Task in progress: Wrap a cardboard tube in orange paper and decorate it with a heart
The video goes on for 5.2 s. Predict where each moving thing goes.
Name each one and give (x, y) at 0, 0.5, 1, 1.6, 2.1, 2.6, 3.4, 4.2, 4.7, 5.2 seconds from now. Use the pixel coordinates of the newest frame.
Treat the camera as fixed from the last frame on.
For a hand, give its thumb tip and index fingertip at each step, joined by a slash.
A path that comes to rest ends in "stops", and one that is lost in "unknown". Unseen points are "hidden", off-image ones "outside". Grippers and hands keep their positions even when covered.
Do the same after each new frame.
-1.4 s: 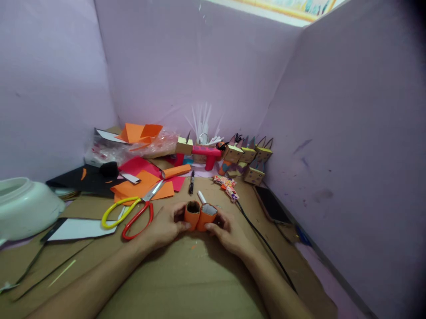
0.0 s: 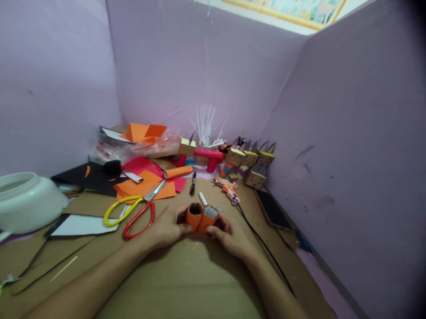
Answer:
orange tube with brown interior: (194, 217) (194, 217) (195, 220) (194, 221) (195, 222) (192, 219) (192, 220) (192, 220) (192, 220) (182, 206)
left hand: (192, 231)/(205, 218) (191, 231)/(204, 219) (199, 230)/(204, 209) (200, 229)/(202, 207) (196, 234)/(205, 216) (188, 230)/(199, 215) (187, 230)/(198, 219) (187, 229)/(199, 214) (186, 231)/(199, 218) unknown
right hand: (206, 229)/(199, 213) (206, 229)/(199, 214) (209, 227)/(206, 206) (211, 225)/(205, 207) (209, 231)/(206, 211) (205, 231)/(201, 212) (206, 230)/(200, 211) (205, 230)/(200, 210) (204, 230)/(200, 210) (207, 226)/(202, 214)

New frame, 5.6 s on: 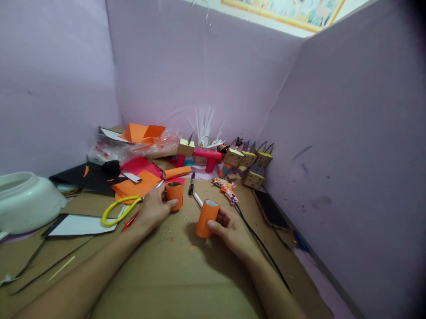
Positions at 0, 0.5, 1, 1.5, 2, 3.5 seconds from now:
orange tube with white interior: (207, 219) (206, 221) (205, 222) (204, 224) (195, 207) (199, 217)
blue paper heart: hidden hidden hidden hidden (220, 215) (201, 219)
left hand: (178, 200)/(176, 191) (177, 195)/(169, 181) (202, 233)/(205, 220) (208, 233)/(208, 229) (198, 214)/(194, 217) (205, 230)/(202, 215)
right hand: (206, 223)/(203, 208) (205, 229)/(204, 208) (201, 237)/(202, 215) (206, 221)/(201, 213) (236, 199)/(234, 198) (206, 214)/(207, 222)

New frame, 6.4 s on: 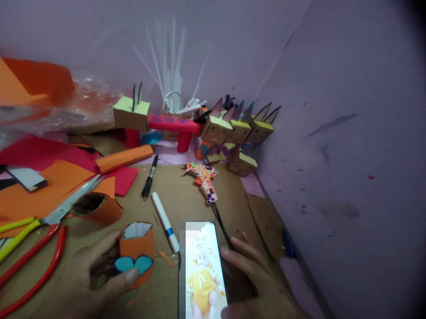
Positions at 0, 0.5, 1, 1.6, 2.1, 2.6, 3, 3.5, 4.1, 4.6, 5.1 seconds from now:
orange tube with white interior: (136, 254) (136, 258) (135, 261) (136, 265) (135, 266) stops
black smartphone: (204, 275) (205, 294) (205, 294) (205, 294) (205, 294) (205, 294) (205, 294) (205, 294) (206, 293) (210, 273) (210, 273)
left hand: (144, 261)/(141, 233) (137, 270)/(144, 230) (139, 279)/(145, 238) (141, 281)/(147, 235) (140, 287)/(146, 238) (139, 284)/(147, 237) (136, 280)/(143, 237) (139, 279)/(145, 237) (137, 283)/(144, 241) (138, 282)/(145, 237) (139, 279)/(145, 237)
right hand: outside/(219, 287) (275, 240)/(257, 210) outside/(194, 304) outside outside outside outside/(215, 314) outside/(230, 307) outside/(238, 303) outside/(225, 302) outside/(231, 290)

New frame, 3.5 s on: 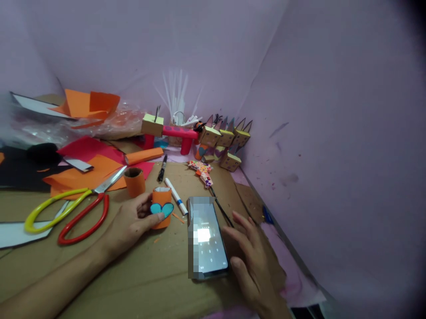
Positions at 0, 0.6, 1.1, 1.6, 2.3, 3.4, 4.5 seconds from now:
black smartphone: (207, 237) (208, 238) (210, 227) stops
right hand: (231, 259)/(223, 230) (198, 267)/(229, 235) (224, 256)/(221, 235) (225, 257)/(225, 230) (250, 236)/(238, 219) (227, 215)/(215, 207) (228, 236)/(218, 220)

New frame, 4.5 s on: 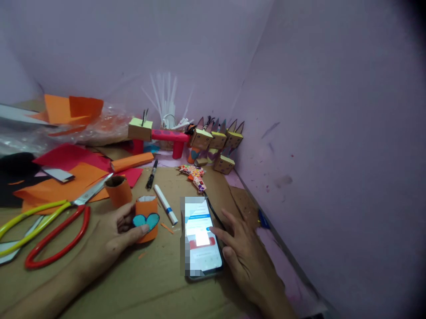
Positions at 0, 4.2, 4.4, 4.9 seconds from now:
orange tube with white interior: (146, 219) (155, 224) (152, 225) (148, 221)
white marker with blue band: (166, 205) (166, 205) (166, 205) (168, 194)
left hand: (154, 224)/(153, 209) (158, 235)/(165, 219) (152, 240)/(161, 222) (153, 231)/(157, 217)
right hand: (219, 247)/(209, 229) (140, 233)/(145, 217) (139, 235)/(145, 217) (136, 238)/(142, 208)

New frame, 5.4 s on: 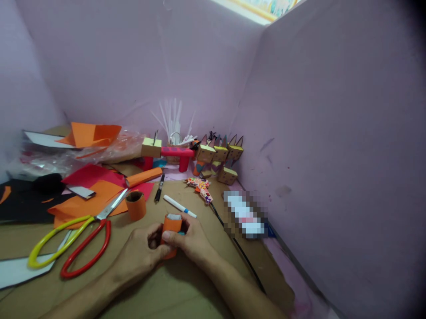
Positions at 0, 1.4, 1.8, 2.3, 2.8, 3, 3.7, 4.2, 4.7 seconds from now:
left hand: (172, 243)/(172, 238) (169, 230)/(167, 223) (168, 229)/(168, 221) (169, 228)/(169, 222) (169, 227)/(169, 223) (168, 226)/(167, 225) (171, 230)/(171, 219) (171, 235)/(174, 225) (172, 237)/(172, 225)
right hand: (163, 236)/(168, 225) (167, 228)/(168, 222) (166, 230)/(167, 222) (166, 231)/(166, 225) (167, 230)/(166, 224) (167, 231)/(166, 223) (169, 232)/(167, 225) stops

